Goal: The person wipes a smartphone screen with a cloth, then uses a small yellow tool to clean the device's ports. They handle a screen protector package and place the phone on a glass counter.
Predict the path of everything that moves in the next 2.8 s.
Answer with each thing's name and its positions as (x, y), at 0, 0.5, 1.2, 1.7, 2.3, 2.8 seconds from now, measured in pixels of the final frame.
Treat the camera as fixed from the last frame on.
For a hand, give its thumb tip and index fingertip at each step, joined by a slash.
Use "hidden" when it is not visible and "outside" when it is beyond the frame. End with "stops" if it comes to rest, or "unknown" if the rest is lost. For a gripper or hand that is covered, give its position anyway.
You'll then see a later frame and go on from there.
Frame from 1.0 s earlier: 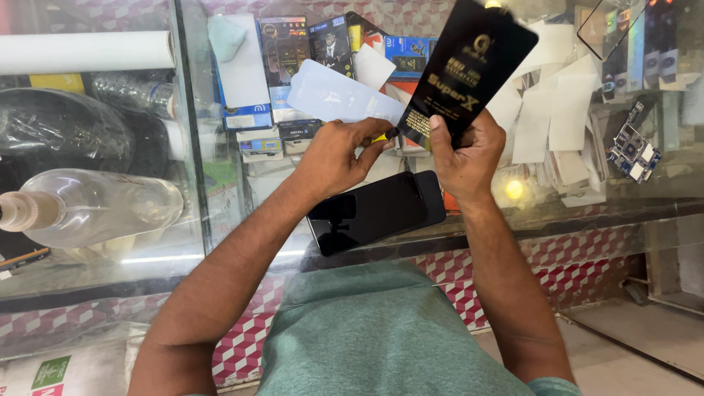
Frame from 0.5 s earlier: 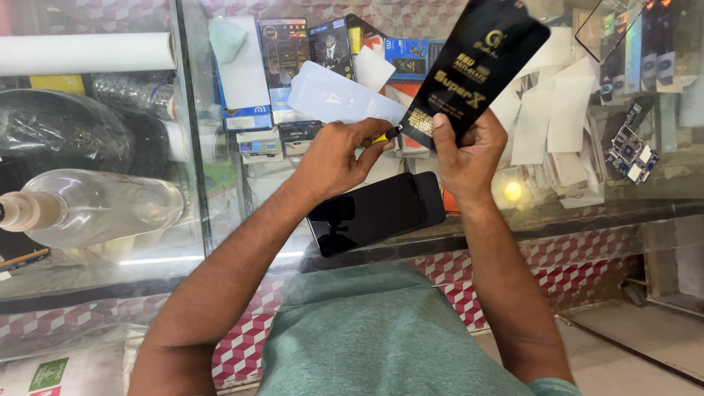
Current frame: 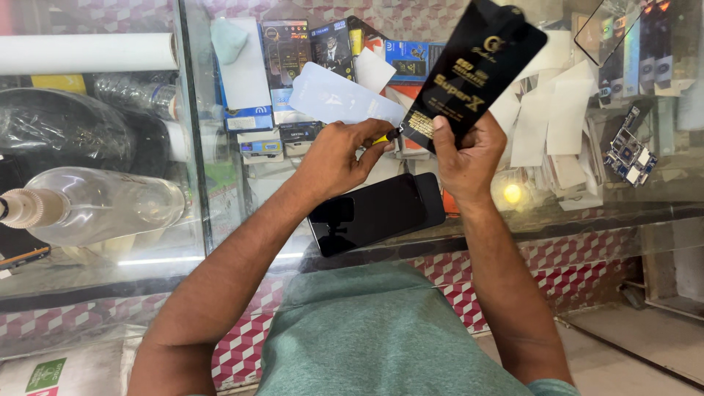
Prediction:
black SuperX screen protector: (473, 75) (476, 75) (406, 104) (387, 95) (390, 97) (388, 90)
small yellow tool with black tip: (386, 136) (384, 137) (388, 129) (381, 119) (384, 122) (386, 126)
left hand: (390, 146)/(392, 130) (389, 146)/(391, 130) (387, 137)/(394, 125) (378, 127)/(385, 114) (381, 131)/(388, 119) (381, 133)/(391, 122)
right hand: (441, 118)/(444, 115) (441, 117)/(443, 115) (414, 136)/(405, 129) (480, 116)/(477, 96) (441, 111)/(437, 98) (407, 119)/(394, 104)

